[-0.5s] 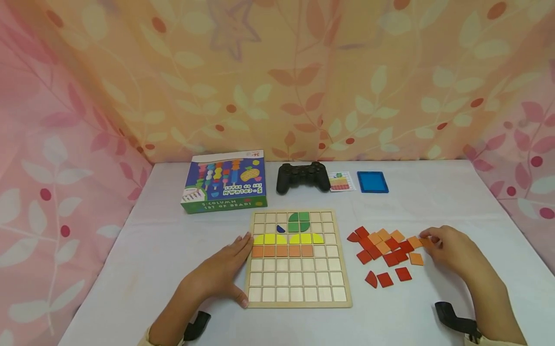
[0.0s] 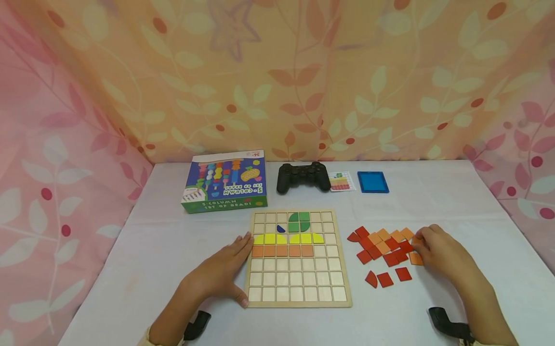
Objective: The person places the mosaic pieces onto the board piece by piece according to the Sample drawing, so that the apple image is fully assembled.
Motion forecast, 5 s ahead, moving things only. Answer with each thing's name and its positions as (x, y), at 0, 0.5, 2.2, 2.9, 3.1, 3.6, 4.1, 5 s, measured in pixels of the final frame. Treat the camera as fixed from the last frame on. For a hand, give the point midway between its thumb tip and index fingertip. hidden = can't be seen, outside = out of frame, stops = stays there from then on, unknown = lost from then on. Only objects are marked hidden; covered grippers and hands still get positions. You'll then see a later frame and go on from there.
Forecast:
orange square tile: (416, 239) hidden (320, 250) stops
orange square tile: (415, 259) hidden (414, 258) (397, 263) (392, 265) (380, 268) (380, 261) (357, 254)
red square tile: (364, 257) (364, 257) (364, 257) (353, 251) (349, 248) stops
red quarter-circle tile: (371, 280) (371, 280) (371, 280) (353, 274) (352, 273) (351, 264) stops
red square tile: (385, 280) (385, 280) (385, 282) (364, 269) (364, 270) hidden hidden hidden
red square tile: (403, 274) (403, 274) (402, 272) (384, 277) (379, 279) (380, 279) (378, 275) (378, 275)
right hand: (416, 247) (386, 242) (406, 274) (374, 274) (369, 279) (372, 278) (374, 272) (359, 258)

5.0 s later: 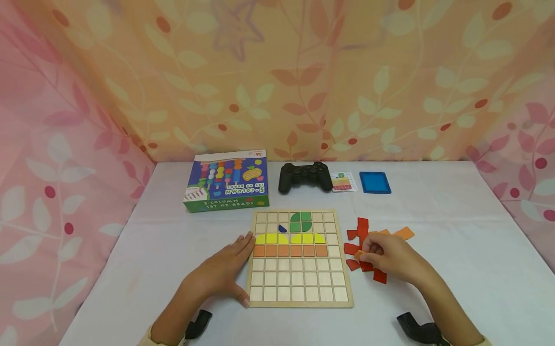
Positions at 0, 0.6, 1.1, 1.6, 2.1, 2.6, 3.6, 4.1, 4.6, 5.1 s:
orange square tile: (359, 255) (277, 263) (257, 263) stops
orange square tile: (407, 233) (407, 233) (407, 233) (407, 233) (406, 233) (406, 234) (371, 233) (290, 253) (269, 264) (271, 264)
right hand: (361, 259) (277, 265) (256, 263) (271, 264) (370, 233) (404, 241) (370, 233) (287, 253) (267, 264) (284, 258)

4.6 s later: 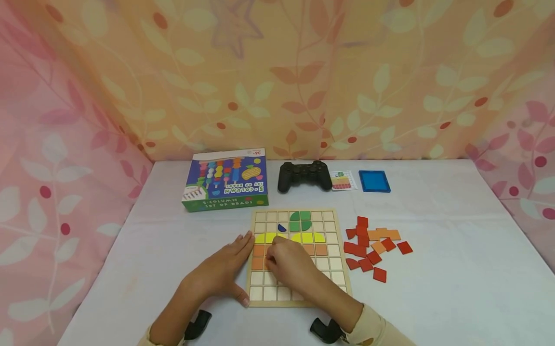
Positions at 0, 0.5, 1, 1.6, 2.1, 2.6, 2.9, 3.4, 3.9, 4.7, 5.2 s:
orange square tile: (378, 247) (378, 247) (379, 247) (379, 247) (381, 243) (365, 246) (336, 251) (287, 262) stops
right hand: (266, 264) (284, 257) (376, 253) (374, 252) (376, 252) (362, 246) (335, 248) (285, 261) (278, 264) (386, 234) (393, 235)

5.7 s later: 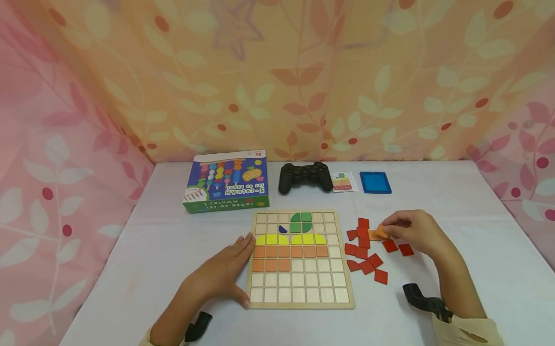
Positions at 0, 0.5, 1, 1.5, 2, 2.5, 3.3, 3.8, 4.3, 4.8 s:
orange square tile: (382, 232) (317, 253) (296, 264) stops
orange square tile: (374, 235) (374, 235) (374, 235) (372, 234) (371, 232) (371, 231) (311, 262) stops
right hand: (381, 231) (315, 251) (293, 268) (345, 236) (371, 236) (370, 231) (311, 261) (306, 267) (370, 232) (381, 235)

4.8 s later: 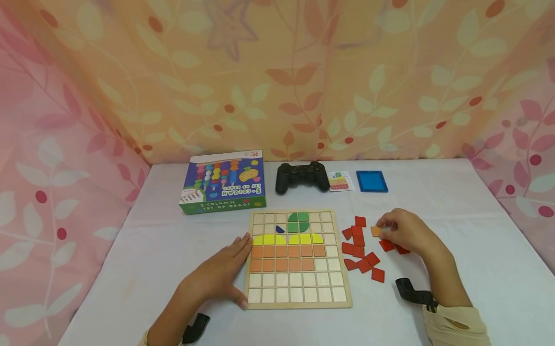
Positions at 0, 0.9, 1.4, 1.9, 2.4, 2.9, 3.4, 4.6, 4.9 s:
orange square tile: (376, 232) (343, 243) (320, 264) stops
red square tile: (360, 221) (360, 221) (360, 221) (360, 221) (360, 223) (363, 223) (298, 258) (254, 279) (254, 279)
right hand: (378, 234) (345, 240) (320, 262) (332, 244) (360, 230) (357, 229) (290, 264) (275, 272) (333, 243)

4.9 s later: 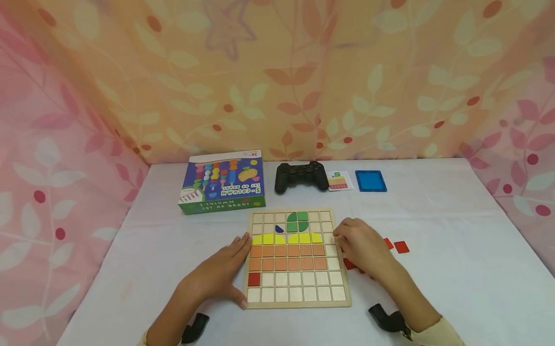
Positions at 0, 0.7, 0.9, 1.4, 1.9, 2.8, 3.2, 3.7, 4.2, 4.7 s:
red square tile: (360, 234) (369, 238) (368, 240) (325, 260) (304, 267) (268, 279) stops
red square tile: (347, 248) (347, 248) (347, 248) (347, 248) (347, 248) (346, 248) (346, 248) (346, 246) (325, 253) (285, 276)
right hand: (333, 242) (368, 244) (365, 245) (321, 264) (270, 285) (312, 260) (345, 253) (344, 252) (321, 258) (284, 280)

